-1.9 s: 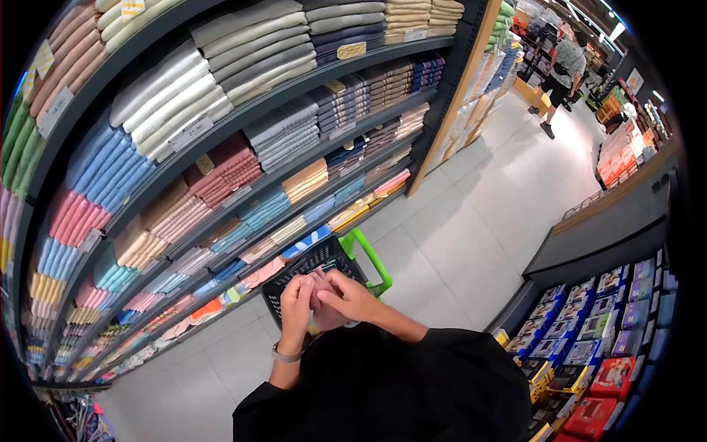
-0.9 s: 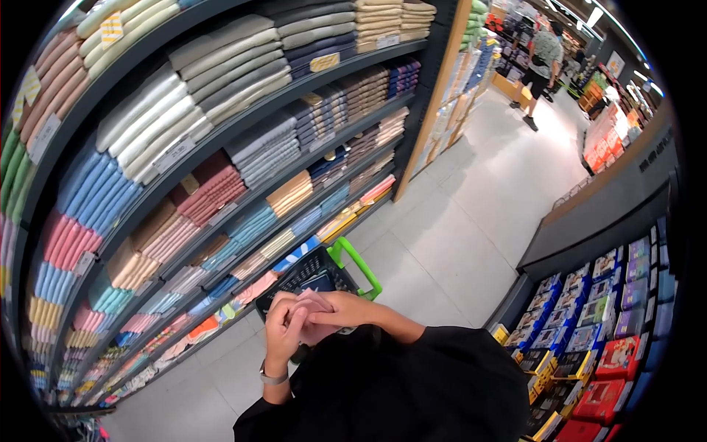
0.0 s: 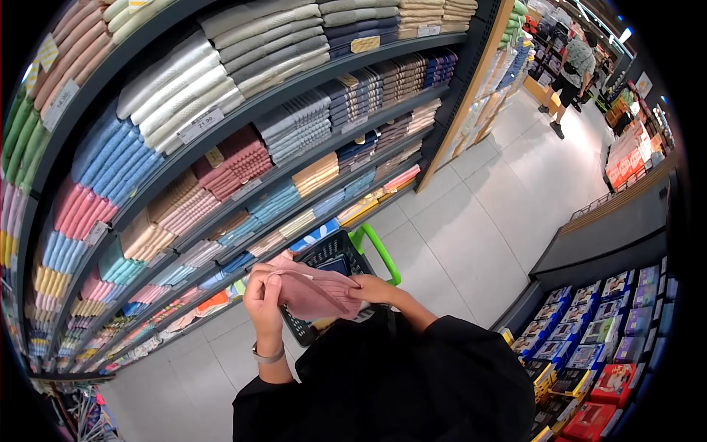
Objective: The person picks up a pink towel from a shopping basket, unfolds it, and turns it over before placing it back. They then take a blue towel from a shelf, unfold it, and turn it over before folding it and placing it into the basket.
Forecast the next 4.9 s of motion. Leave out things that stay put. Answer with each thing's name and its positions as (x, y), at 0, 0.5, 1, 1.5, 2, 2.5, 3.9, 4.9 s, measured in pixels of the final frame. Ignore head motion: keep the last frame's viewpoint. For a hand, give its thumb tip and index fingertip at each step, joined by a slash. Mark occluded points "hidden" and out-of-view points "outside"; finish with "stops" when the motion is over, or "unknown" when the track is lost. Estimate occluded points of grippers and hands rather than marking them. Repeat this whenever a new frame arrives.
pink towel: (317, 292) (316, 290) (324, 303) (331, 309) (330, 265) (339, 281) (321, 238) (384, 232)
left hand: (275, 276)/(279, 282) (274, 282)/(279, 288) (301, 294)/(306, 296) (308, 290)/(313, 292) (313, 314)/(316, 317) (325, 304)/(326, 308) (247, 279)/(244, 279) (401, 337)/(408, 330)
right hand: (346, 292)/(345, 288) (360, 275)/(354, 262) (318, 280)/(302, 263) (326, 295)/(320, 290) (361, 230)/(351, 238) (358, 239)/(352, 250) (388, 171)/(384, 170) (425, 125)/(412, 130)

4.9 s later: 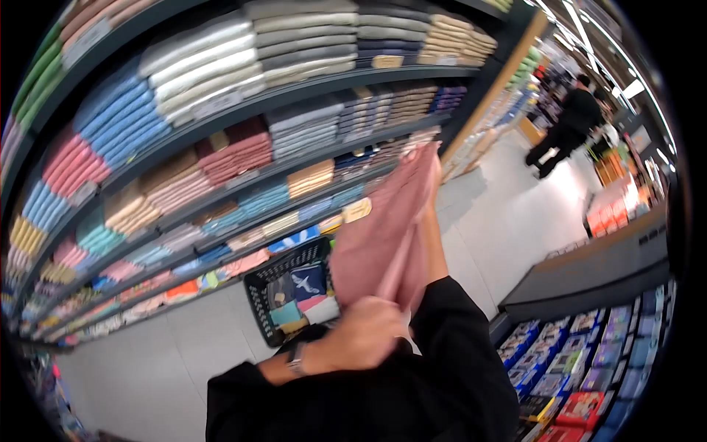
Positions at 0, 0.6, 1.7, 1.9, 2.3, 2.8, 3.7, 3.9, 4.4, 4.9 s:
pink towel: (386, 238) (370, 253) (343, 278) (343, 292) (341, 301) (344, 265) (333, 263) (335, 269) (335, 265) (327, 256)
left hand: (393, 338)/(402, 331) (269, 272)/(271, 258) (348, 278)/(345, 257) (343, 276)/(340, 265) (337, 278)/(334, 275) (334, 273)/(330, 269) (333, 272)/(331, 266) (335, 275)/(334, 269) (337, 282)/(337, 275) (338, 277)/(340, 272)
right hand: (433, 147)/(420, 149) (421, 206)/(419, 216) (353, 262)/(343, 263) (353, 266)/(342, 267) (345, 267)/(335, 271) (344, 273)/(340, 271) (340, 277)/(338, 272) (338, 281)/(335, 277) (328, 293)/(318, 289) (324, 289)/(323, 293)

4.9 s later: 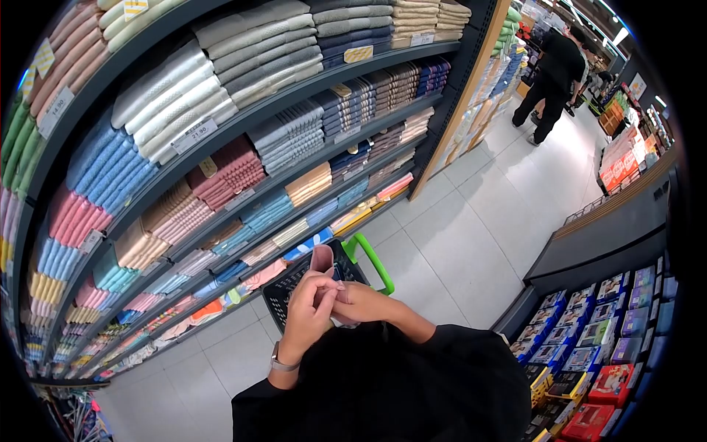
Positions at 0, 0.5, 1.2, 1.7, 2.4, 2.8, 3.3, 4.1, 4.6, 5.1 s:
pink towel: (324, 269) (337, 270) (331, 304) (351, 291) (321, 250) (296, 298) (301, 274) (314, 264) (349, 269) (328, 264)
left hand: (334, 290)/(335, 286) (338, 294)/(337, 290) (333, 309)/(327, 289) (312, 305)/(311, 299) (218, 292)/(223, 287) (185, 316)/(189, 307) (210, 298)/(214, 295) (314, 267)/(315, 266) (340, 279)/(333, 261) (248, 275)/(247, 267)
right hand: (326, 301)/(328, 304) (328, 307)/(326, 298) (343, 307)/(340, 303) (365, 291)/(362, 291) (386, 233)/(374, 226) (394, 251)/(376, 245) (376, 242)/(364, 238) (325, 265)/(311, 261) (345, 266)/(333, 268) (385, 221)/(372, 222)

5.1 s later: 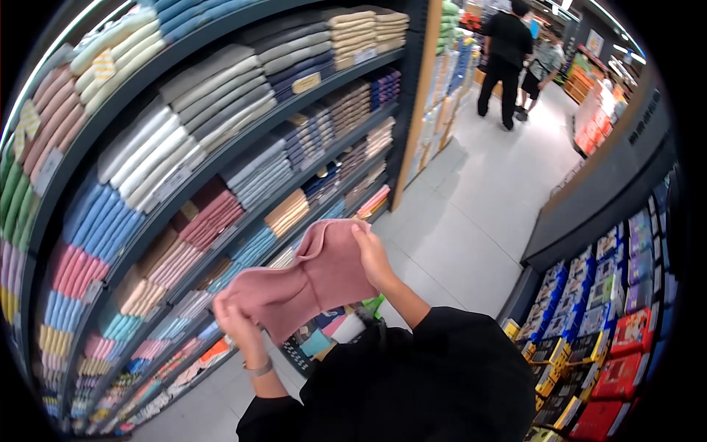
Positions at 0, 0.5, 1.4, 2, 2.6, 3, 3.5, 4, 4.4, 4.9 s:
pink towel: (306, 278) (300, 300) (305, 296) (313, 281) (306, 288) (290, 282) (299, 299) (306, 303) (310, 306) (310, 311)
left hand: (235, 299)/(234, 291) (299, 293)/(293, 286) (297, 295)/(293, 291) (234, 309)/(232, 306) (224, 307)/(226, 306) (281, 292)/(279, 289) (299, 292)/(299, 282) (297, 294)/(291, 284) (305, 295)/(300, 288) (306, 296)/(298, 292)
right hand: (352, 231)/(342, 235) (300, 280)/(289, 288) (310, 283)/(301, 278) (365, 219)/(356, 220) (351, 227)/(343, 230) (308, 273)/(302, 273) (303, 291)/(300, 280) (305, 285)/(300, 283) (309, 295)/(307, 294) (309, 295)/(309, 293)

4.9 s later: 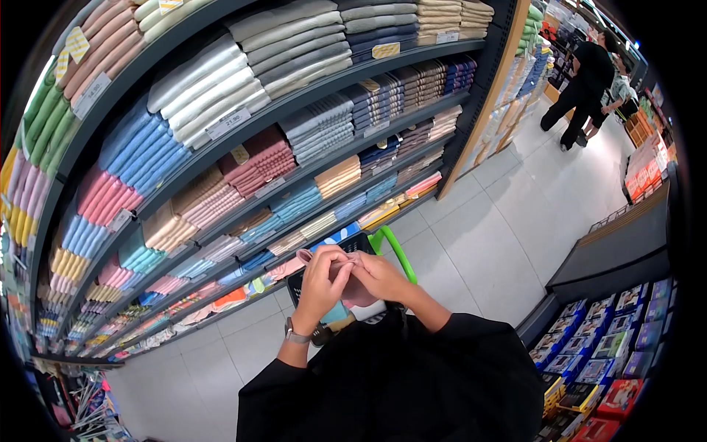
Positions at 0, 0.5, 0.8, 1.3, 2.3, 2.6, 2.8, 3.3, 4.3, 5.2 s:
pink towel: (349, 282) (357, 260) (334, 252) (347, 266) (352, 271) (357, 275) (363, 253) (349, 271) (341, 257) (340, 276)
left hand: (349, 266)/(343, 259) (324, 280)/(316, 278) (295, 259)/(293, 254) (342, 261)/(334, 237) (343, 278)/(340, 270) (375, 323)/(377, 310) (348, 300)/(347, 290) (301, 265)/(308, 259) (307, 262)/(311, 259) (307, 279)/(305, 271)
right hand: (352, 265)/(351, 263) (381, 232)/(380, 232) (367, 228)/(361, 226) (343, 247)/(340, 246) (343, 287)/(340, 295) (348, 256)/(338, 260) (352, 238)/(343, 239) (356, 281)/(353, 264) (374, 256)/(374, 252) (364, 263)/(373, 257)

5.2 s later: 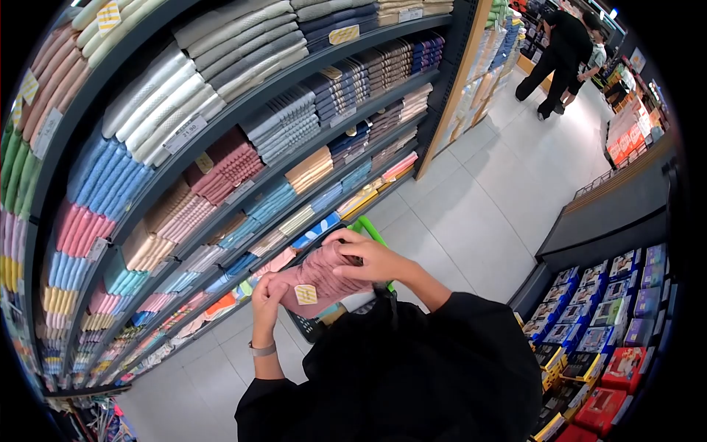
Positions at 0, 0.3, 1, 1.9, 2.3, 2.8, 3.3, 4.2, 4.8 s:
pink towel: (318, 280) (306, 275) (365, 261) (391, 265) (392, 266) (384, 266) (375, 268) (358, 272) (378, 249)
left hand: (285, 285)/(283, 277) (276, 290)/(272, 281) (407, 315)/(395, 311) (385, 317)/(384, 302) (362, 283)/(365, 268) (353, 276)/(367, 262) (343, 277)/(344, 264) (331, 275)/(338, 270) (372, 272)/(385, 265)
right hand: (339, 266)/(348, 258) (328, 256)/(338, 256) (356, 186)/(357, 212) (391, 177)/(404, 202) (387, 181)/(401, 208) (379, 185)/(388, 216) (389, 192)/(370, 198) (376, 237)/(365, 238) (394, 233)/(385, 228)

